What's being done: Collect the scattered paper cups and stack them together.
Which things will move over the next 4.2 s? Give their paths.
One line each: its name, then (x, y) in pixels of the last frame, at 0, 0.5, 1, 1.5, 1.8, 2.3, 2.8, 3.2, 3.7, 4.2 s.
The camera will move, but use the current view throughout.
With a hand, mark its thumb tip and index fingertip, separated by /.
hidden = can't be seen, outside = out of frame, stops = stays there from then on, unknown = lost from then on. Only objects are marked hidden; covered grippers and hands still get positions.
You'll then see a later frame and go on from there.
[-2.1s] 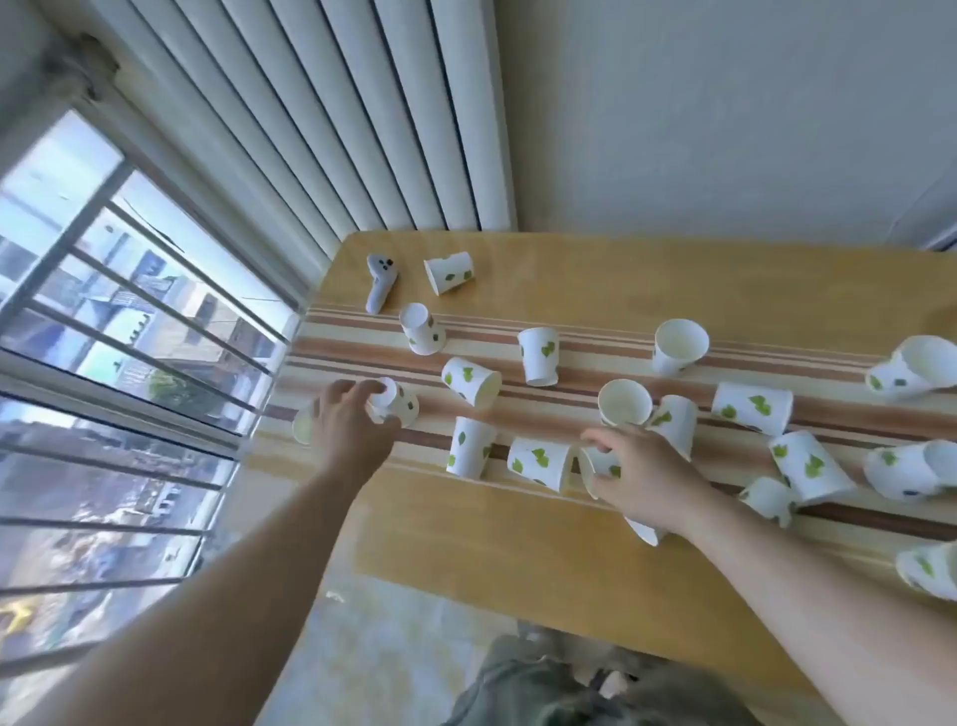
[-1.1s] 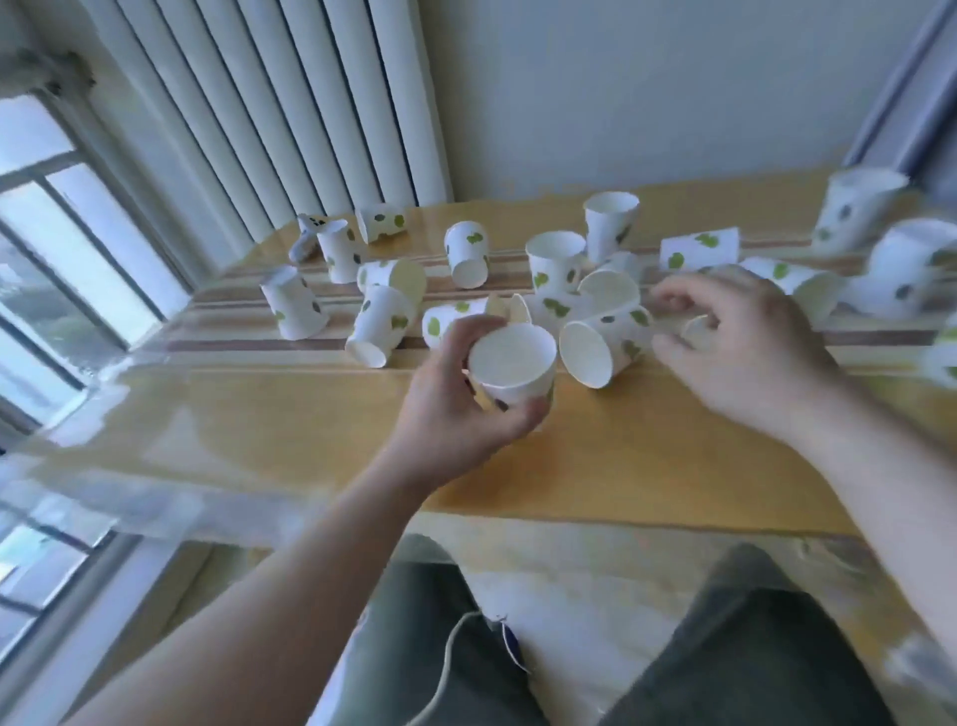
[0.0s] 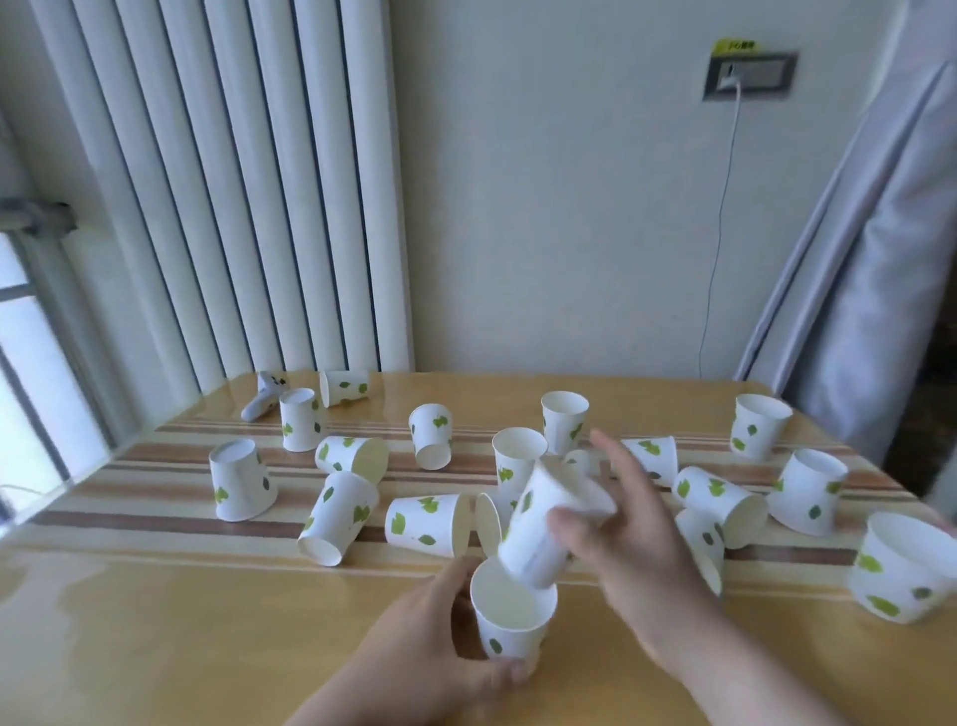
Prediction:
white paper cup with green leaves: (513, 617) (565, 578) (578, 596) (577, 597) (553, 578) (547, 561) (551, 561) (567, 580) (580, 570) (576, 572)
white paper cup with green leaves: (550, 522) (574, 538) (581, 558) hidden hidden hidden hidden hidden hidden hidden
white paper cup with green leaves: (700, 546) (700, 546) (674, 528) (602, 528) (564, 530) (561, 514) hidden hidden hidden hidden
white paper cup with green leaves: (583, 466) (583, 466) (583, 466) (583, 466) (583, 466) (641, 468) (597, 492) (562, 525) (578, 524) (574, 521)
white paper cup with green leaves: (338, 516) (338, 516) (338, 516) (338, 516) (338, 516) (338, 516) (338, 516) (338, 516) (343, 510) (423, 435)
left hand: (538, 675)/(516, 571) (581, 608)/(563, 553) (601, 631)/(577, 562) (601, 629)/(575, 582) (572, 607)/(543, 558) (567, 586)/(539, 536) (571, 590)/(546, 528) (596, 618)/(555, 563) (358, 504)/(329, 458) (451, 456)/(376, 383)
right hand: (549, 530)/(583, 431) (601, 572)/(644, 434) (675, 559)/(649, 494) (585, 556)/(611, 466) (631, 550)/(617, 472) (637, 478)/(681, 435) (597, 507)/(613, 441) (547, 614)/(558, 547) (555, 593)/(580, 525) (552, 592)/(574, 526)

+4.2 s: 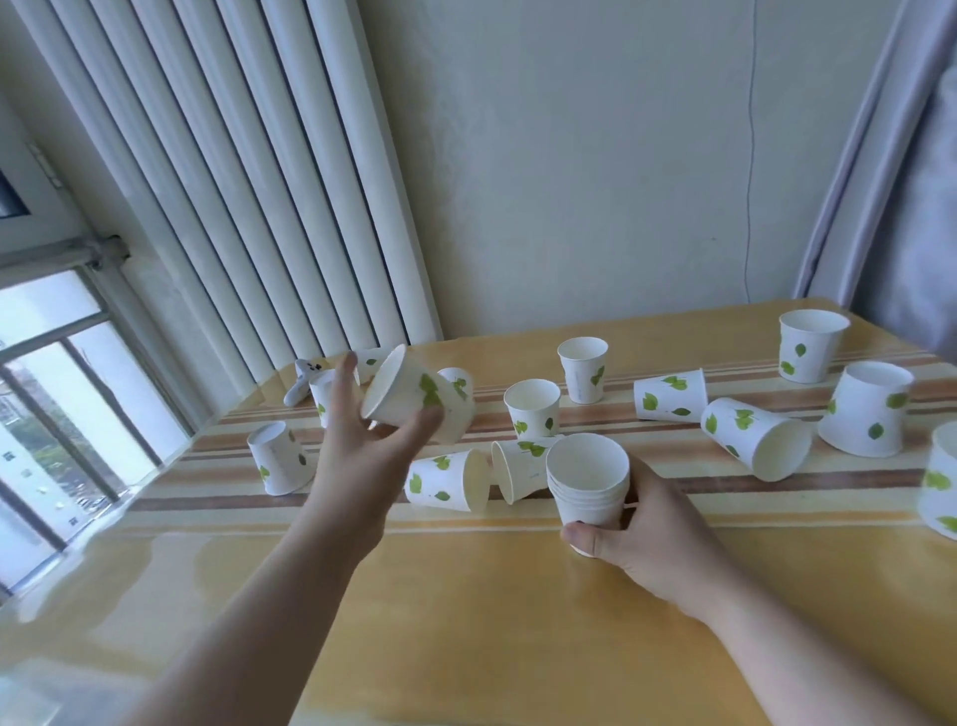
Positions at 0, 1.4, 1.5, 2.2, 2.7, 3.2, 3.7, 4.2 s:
white paper cup with green leaves: (589, 515) (589, 519) (590, 518) (590, 517) (590, 518) (588, 519) (585, 518) (466, 477)
white paper cup with green leaves: (416, 395) (585, 457) (585, 457) hidden hidden hidden hidden hidden
white paper cup with green leaves: (447, 481) (424, 408) (463, 395) (579, 446) (583, 454) hidden hidden hidden
white paper cup with green leaves: (520, 469) (520, 469) (520, 469) (520, 469) (506, 461) (554, 423) (541, 431) (458, 420)
left hand: (440, 412)/(363, 350) (460, 421)/(445, 410) (490, 420)/(492, 400) (581, 523)/(532, 424) (519, 479)/(478, 433) (552, 419)/(534, 383) (554, 467)/(525, 372) (365, 462)/(373, 398)
right hand: (563, 536)/(581, 469) (563, 534)/(579, 470) (560, 534)/(577, 469) (558, 532)/(578, 470) (565, 536)/(579, 471) (558, 532)/(577, 463) (552, 536)/(569, 467) (444, 497)/(462, 450)

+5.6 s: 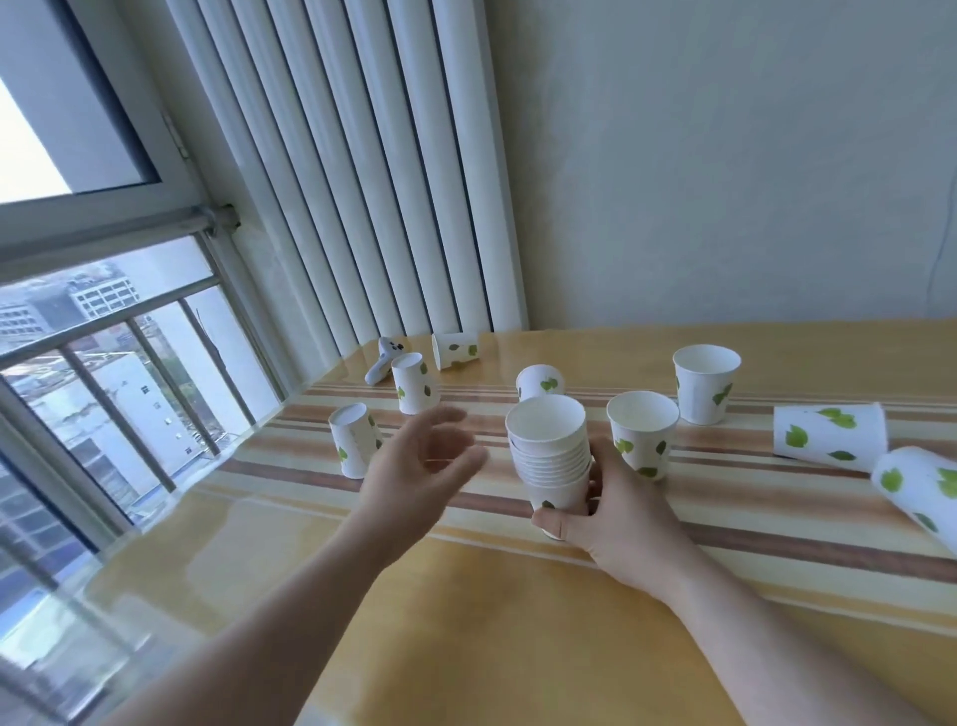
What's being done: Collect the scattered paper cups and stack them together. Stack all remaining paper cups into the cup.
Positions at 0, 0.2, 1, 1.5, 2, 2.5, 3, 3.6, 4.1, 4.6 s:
white paper cup with green leaves: (558, 498) (556, 497) (555, 496) (556, 495) (558, 496) (555, 494) (554, 494) (555, 498) (556, 494) (534, 478)
white paper cup with green leaves: (356, 440) (356, 440) (458, 454) (469, 373) (526, 401) (540, 419) (542, 419) (543, 419) hidden hidden
white paper cup with green leaves: (416, 382) (416, 382) (416, 382) (416, 382) (416, 382) (418, 378) (446, 397) (465, 360) (524, 396) (518, 402)
left hand: (485, 454)/(471, 424) (371, 468)/(359, 452) (466, 482)/(457, 413) (474, 371)/(423, 330) (536, 416)/(486, 341) (429, 393)/(411, 352) (453, 390)/(414, 351) (481, 386)/(431, 298) (556, 434)/(498, 321) (566, 482)/(548, 463)
right hand: (532, 518)/(561, 461) (532, 517)/(562, 465) (530, 515)/(559, 463) (531, 514)/(558, 460) (530, 514)/(555, 451) (534, 516)/(554, 455) (532, 513)/(553, 456) (532, 513)/(558, 454) (531, 512)/(557, 449) (550, 529)/(539, 465)

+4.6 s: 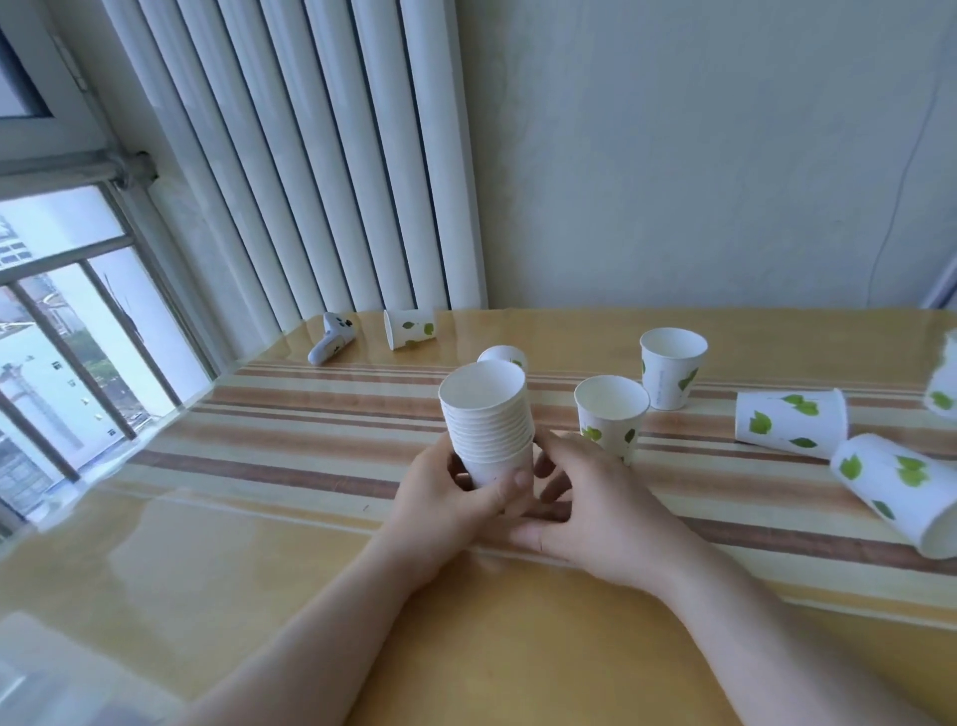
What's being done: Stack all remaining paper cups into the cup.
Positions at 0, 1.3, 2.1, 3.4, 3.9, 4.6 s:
white paper cup with green leaves: (498, 472) (453, 438) (437, 434) (435, 436) (440, 436) (502, 397)
white paper cup with green leaves: (612, 416) (600, 332) (486, 354) hidden hidden hidden
white paper cup with green leaves: (502, 358) (502, 358) (502, 358) (496, 331) (452, 349) (496, 334)
left hand: (534, 477)/(513, 454) (473, 451)/(446, 392) (465, 442)/(431, 395) (466, 439)/(429, 391) (466, 440)/(447, 407) (415, 350)/(398, 338)
right hand: (515, 527)/(504, 457) (571, 340)/(613, 306) (497, 416)/(529, 332) (466, 365)/(521, 282) (423, 462)/(432, 402) (478, 413)/(501, 371)

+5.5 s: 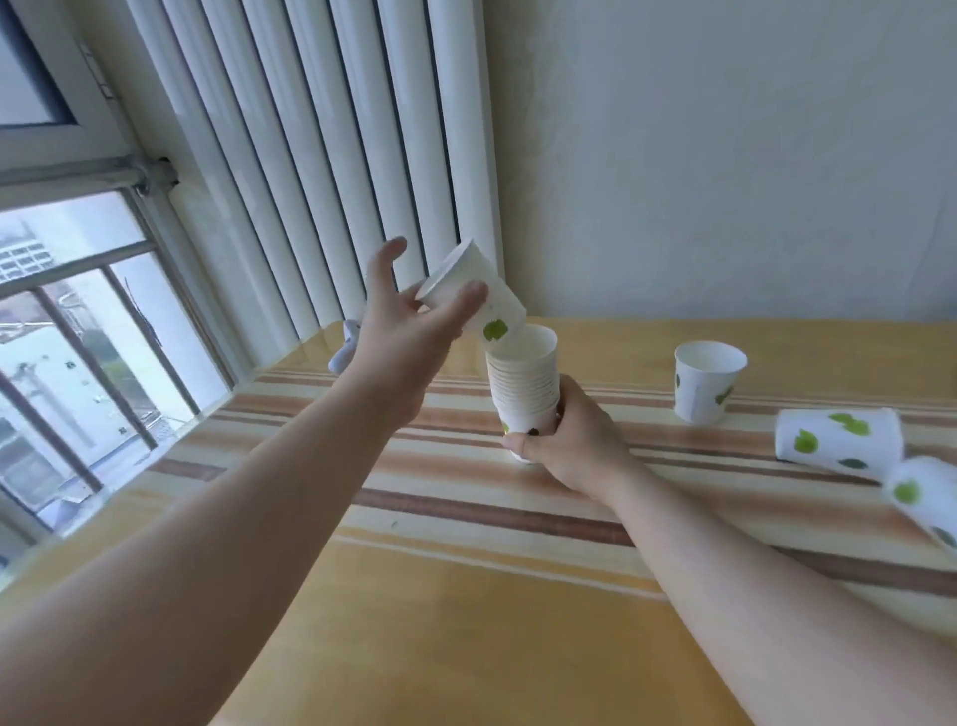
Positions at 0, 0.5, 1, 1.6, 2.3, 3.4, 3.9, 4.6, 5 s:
white paper cup with green leaves: (528, 425) (602, 485) (602, 483) (552, 443) (562, 455) (568, 461) (563, 462) (560, 458) (561, 467)
white paper cup with green leaves: (474, 293) (581, 357) (595, 381) (604, 361) hidden hidden hidden hidden hidden
white paper cup with green leaves: (706, 380) (706, 380) (706, 380) (697, 383) (684, 383) (666, 394) (661, 392) hidden hidden
white paper cup with green leaves: (837, 442) (837, 442) (837, 442) (837, 442) (837, 442) (786, 436) (715, 432) (687, 362) (650, 375)
left hand: (482, 286)/(412, 244) (609, 379)/(519, 275) (627, 508)/(609, 455) (585, 461)/(566, 416) (590, 483)/(579, 404) (598, 491)/(588, 416) (597, 489)/(587, 418) (598, 492)/(588, 429) (600, 499)/(585, 448)
right hand: (502, 442)/(527, 391) (575, 503)/(605, 442) (582, 508)/(600, 443) (668, 370)/(723, 312) (674, 385)/(724, 350) (819, 473)/(779, 418) (697, 454)/(702, 383) (667, 368)/(685, 327) (677, 474)/(711, 373)

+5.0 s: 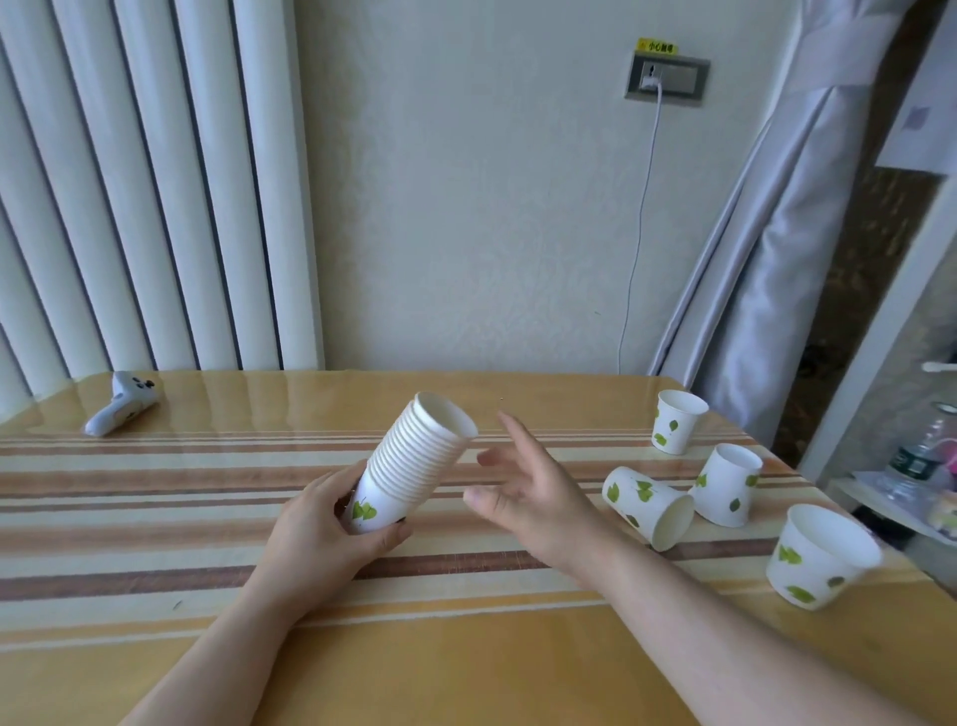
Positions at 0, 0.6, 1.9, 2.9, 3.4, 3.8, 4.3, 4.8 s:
white paper cup with green leaves: (371, 507) (480, 493) (551, 514) (591, 542) (579, 536) (574, 533) stops
white paper cup with green leaves: (444, 418) (528, 410) hidden hidden hidden hidden hidden hidden
white paper cup with green leaves: (648, 506) (648, 506) (666, 443) hidden hidden hidden hidden hidden
white paper cup with green leaves: (819, 555) (819, 555) (819, 555) (729, 428) (707, 440) (658, 438) stops
white paper cup with green leaves: (725, 485) (725, 485) (725, 485) (725, 485) (725, 485) (726, 483) (780, 518) (747, 405)
left hand: (406, 532)/(393, 487) (507, 522)/(487, 470) (574, 539)/(560, 468) (620, 575)/(607, 505) (610, 567)/(598, 506) (608, 560)/(592, 510) (605, 556)/(584, 511) (606, 554)/(592, 508)
right hand: (461, 495)/(487, 414) (601, 523)/(584, 507) (683, 476)/(705, 398) (725, 431)/(732, 401) (717, 453)/(747, 394) (709, 491)/(707, 429) (767, 539)/(785, 465) (745, 397)/(758, 379)

